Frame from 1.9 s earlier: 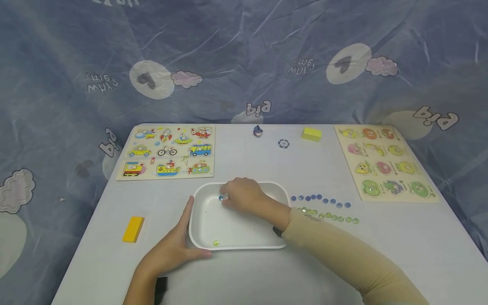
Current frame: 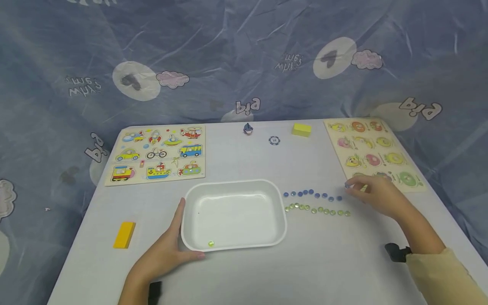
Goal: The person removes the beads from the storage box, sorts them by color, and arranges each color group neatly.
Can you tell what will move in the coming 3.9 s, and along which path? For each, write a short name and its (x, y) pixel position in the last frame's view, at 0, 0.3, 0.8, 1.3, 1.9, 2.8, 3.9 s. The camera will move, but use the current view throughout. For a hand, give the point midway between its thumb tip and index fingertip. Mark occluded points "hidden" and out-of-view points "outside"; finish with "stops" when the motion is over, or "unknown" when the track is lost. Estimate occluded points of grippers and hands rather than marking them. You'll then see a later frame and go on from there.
blue glass bead: (348, 186) (347, 196) (346, 199) (347, 200) stops
green glass bead: (211, 244) (211, 244) (211, 244) (211, 244) (211, 244) (211, 242) (355, 199)
right hand: (352, 190) (354, 197) (353, 198) (295, 180) (216, 220) (219, 242) (362, 201)

